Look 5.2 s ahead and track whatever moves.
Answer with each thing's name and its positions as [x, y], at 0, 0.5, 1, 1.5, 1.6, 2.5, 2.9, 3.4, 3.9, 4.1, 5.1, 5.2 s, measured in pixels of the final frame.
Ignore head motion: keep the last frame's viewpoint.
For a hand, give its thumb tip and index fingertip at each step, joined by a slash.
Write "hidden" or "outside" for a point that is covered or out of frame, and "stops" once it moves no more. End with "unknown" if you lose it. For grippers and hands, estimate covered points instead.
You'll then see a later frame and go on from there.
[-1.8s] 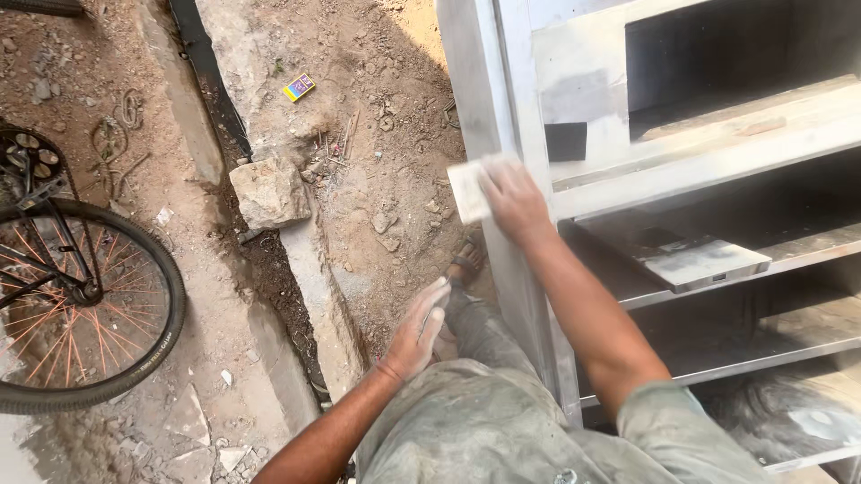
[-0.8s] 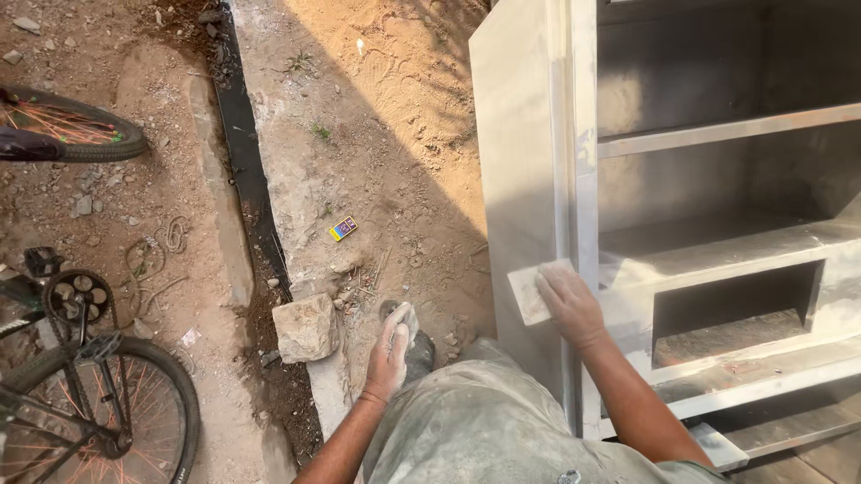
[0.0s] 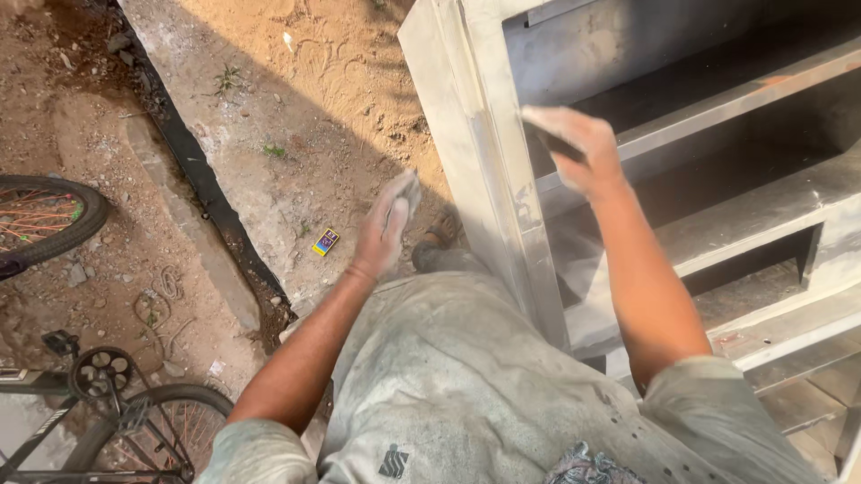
cream square sanding sheet: [552, 132] [530, 114] outside outside outside outside outside outside outside [395, 15] outside outside
gray sandpaper piece: [408, 199] [367, 168] outside outside outside outside [293, 25] [326, 24] [325, 77] [309, 84] outside outside
left hand: [397, 212]/[402, 186] [370, 135]/[383, 116] outside outside outside outside [279, 17]/[292, 6] [311, 32]/[320, 20] [315, 83]/[322, 76] [297, 95]/[307, 91] outside outside
right hand: [548, 156]/[530, 120] [531, 127]/[526, 103] outside outside outside outside outside outside outside [411, 17]/[404, 22] outside outside

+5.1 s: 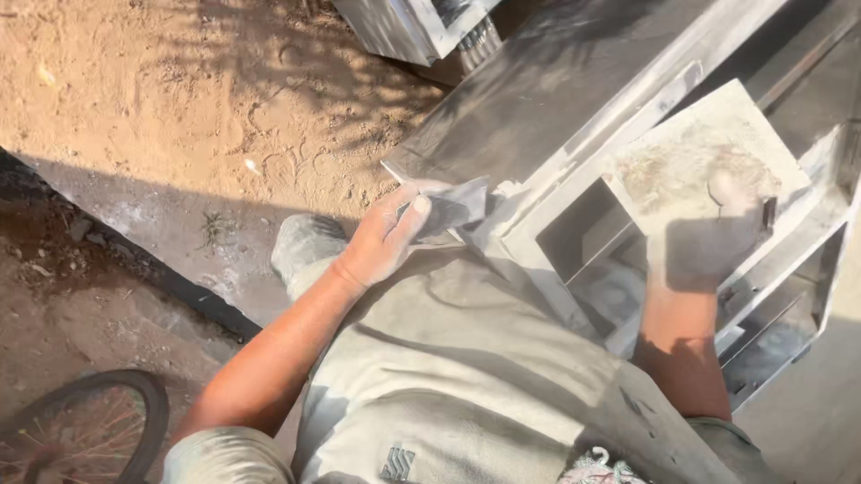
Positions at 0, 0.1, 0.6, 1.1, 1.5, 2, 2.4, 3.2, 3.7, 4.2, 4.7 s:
cream square sanding sheet: [704, 164] [695, 167] [513, 205] [513, 236] [412, 169] [454, 226] [481, 212] [483, 198] [430, 257] [478, 209] [637, 236]
gray sandpaper piece: [455, 207] [510, 218] [466, 245] [511, 330] [469, 333] [594, 250] [573, 250] [576, 241] [572, 247] [574, 239] [532, 388]
left hand: [425, 210]/[442, 199] [464, 212]/[464, 216] [501, 218]/[508, 228] [509, 190]/[516, 195] [457, 182]/[479, 160] [457, 211]/[496, 190] [480, 192]/[517, 167] [490, 209]/[515, 198] [476, 230]/[507, 215] [491, 189]/[552, 182] [683, 275]/[685, 256]
right hand: [721, 181]/[732, 130] [721, 196]/[711, 144] [558, 211]/[534, 193] [580, 245]/[548, 229] [481, 301]/[453, 281] [616, 242]/[618, 248] [582, 246]/[591, 251] [590, 238]/[592, 241] [591, 239]/[589, 242] [592, 235]/[597, 237] [534, 394]/[543, 389]

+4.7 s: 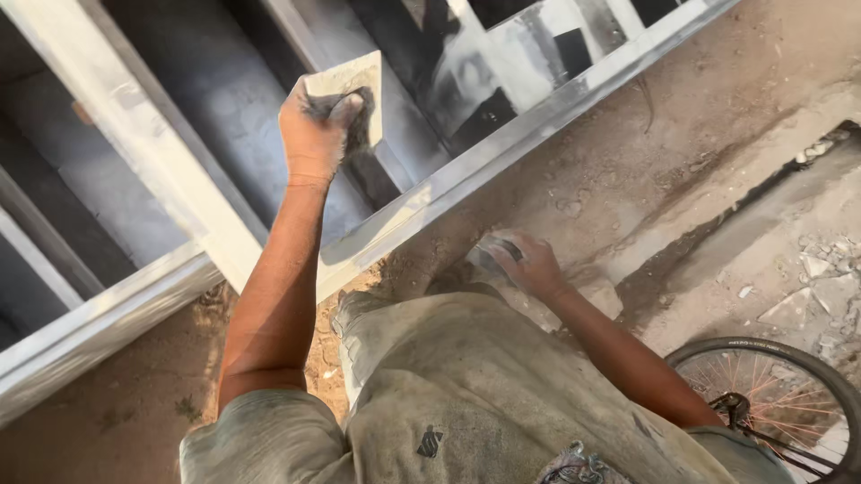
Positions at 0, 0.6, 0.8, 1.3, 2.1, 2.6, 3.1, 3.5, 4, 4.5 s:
cream square sanding sheet: [347, 102] [545, 39] [550, 46] stops
gray sandpaper piece: [495, 254] [643, 246] [653, 180] [612, 85] [403, 179] [163, 160] [267, 216] [309, 236] [244, 153] [165, 120]
left hand: [352, 95]/[333, 88] [551, 19]/outside [690, 37]/[691, 37] outside [472, 244]/[467, 236] [407, 199]/[395, 195] [411, 203]/[395, 196] [408, 202]/[391, 195] [410, 205]/[394, 196] [413, 200]/[399, 195]
right hand: [499, 255]/[503, 237] [657, 240]/[654, 241] [665, 170]/[663, 160] [625, 81]/[603, 89] [403, 164]/[378, 178] [204, 184]/[187, 197] [288, 203]/[255, 219] [328, 221]/[301, 238] [267, 155]/[251, 168] [181, 141]/[162, 148]

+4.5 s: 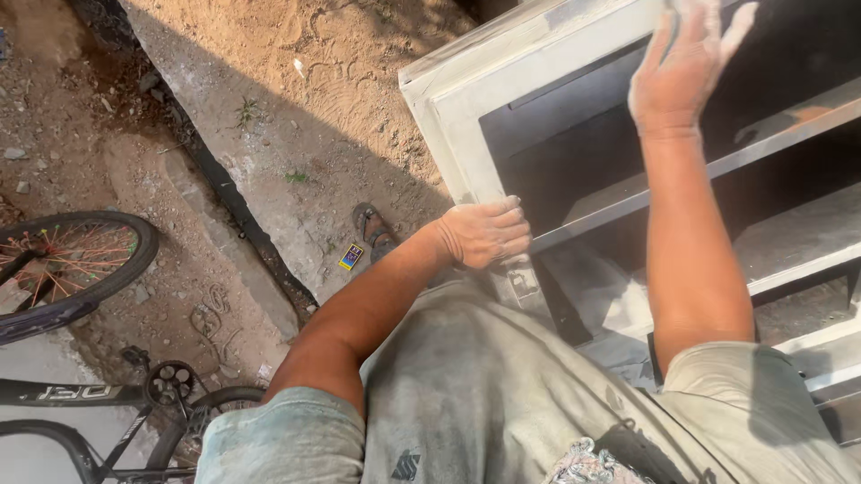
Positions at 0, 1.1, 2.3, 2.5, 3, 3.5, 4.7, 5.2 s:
gray sandpaper piece: [689, 16] [453, 198] [444, 230] [457, 259] [540, 339] [511, 308] [524, 297] [563, 209]
left hand: [508, 271]/[516, 256] [460, 47]/[459, 42] [458, 60]/[450, 59] [459, 63]/[452, 65] [457, 51]/[459, 47] [456, 49]/[454, 60] [457, 50]/[452, 56] [464, 62]/[466, 62]
right hand: [654, 27]/outside [462, 228]/[455, 200] [456, 249]/[453, 216] [473, 266]/[464, 235] [485, 297]/[524, 277] [488, 298]/[519, 283] [515, 283]/[521, 268] [564, 231]/[545, 245]

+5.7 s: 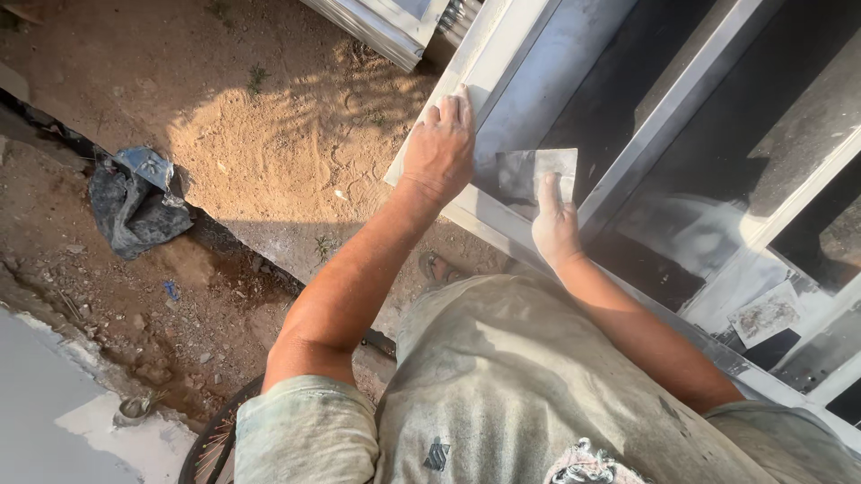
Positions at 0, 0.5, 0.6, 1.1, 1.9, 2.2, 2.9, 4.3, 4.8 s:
gray sandpaper piece: [538, 175] [539, 167] [537, 158] [451, 151] [436, 166] [477, 98] [453, 167] [662, 311] [621, 228]
left hand: [456, 148]/[453, 100] [445, 132]/[447, 102] [433, 129]/[437, 100] [396, 122]/[396, 91] [392, 122]/[394, 94] [397, 128]/[398, 101] [401, 133]/[398, 104] [665, 340]/[669, 273] [627, 242]/[642, 199]
right hand: [551, 202]/[549, 173] [552, 172]/[530, 176] [537, 148]/[518, 150] [488, 131]/[453, 108] [455, 149]/[422, 126] [508, 65]/[488, 50] [472, 120]/[453, 110] [674, 326]/[683, 318] [741, 324]/[803, 292]

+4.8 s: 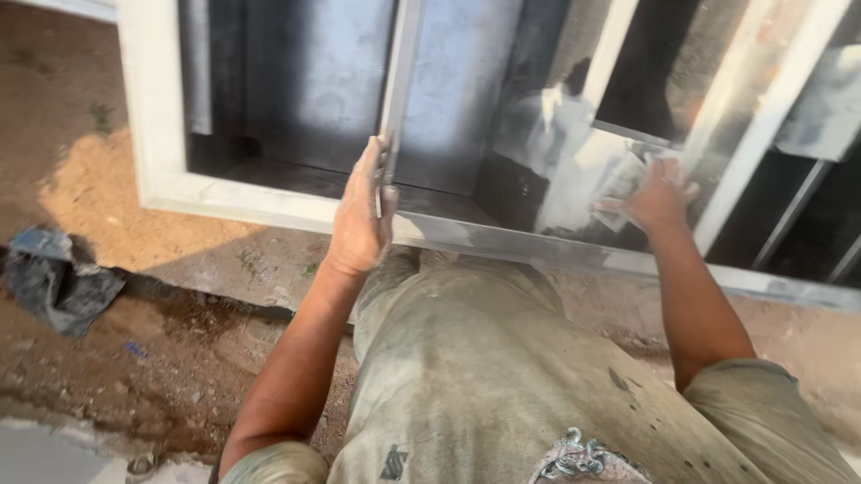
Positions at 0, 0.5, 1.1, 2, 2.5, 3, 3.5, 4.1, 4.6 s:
cream square sanding sheet: [624, 188] [516, 88] [187, 115] [238, 43] [315, 132] [330, 131] [374, 156] [351, 171] [600, 178]
gray sandpaper piece: [382, 175] [396, 188] [384, 177] [390, 183] [221, 273] [287, 239] [340, 243] [190, 213] [308, 226]
left hand: [399, 186]/[385, 138] [382, 230]/[400, 178] [384, 208]/[395, 167] [387, 213]/[392, 171] [239, 263]/[201, 247] [307, 219]/[254, 216] [331, 204]/[279, 208] [256, 186]/[195, 211] [277, 192]/[229, 200]
right hand: [599, 211]/[652, 157] [495, 99]/[491, 70] [213, 83]/[195, 72] [255, 51]/[242, 21] [330, 136]/[324, 120] [357, 150]/[368, 145] [379, 154]/[383, 151] [380, 171]/[372, 150] [587, 185]/[603, 148]

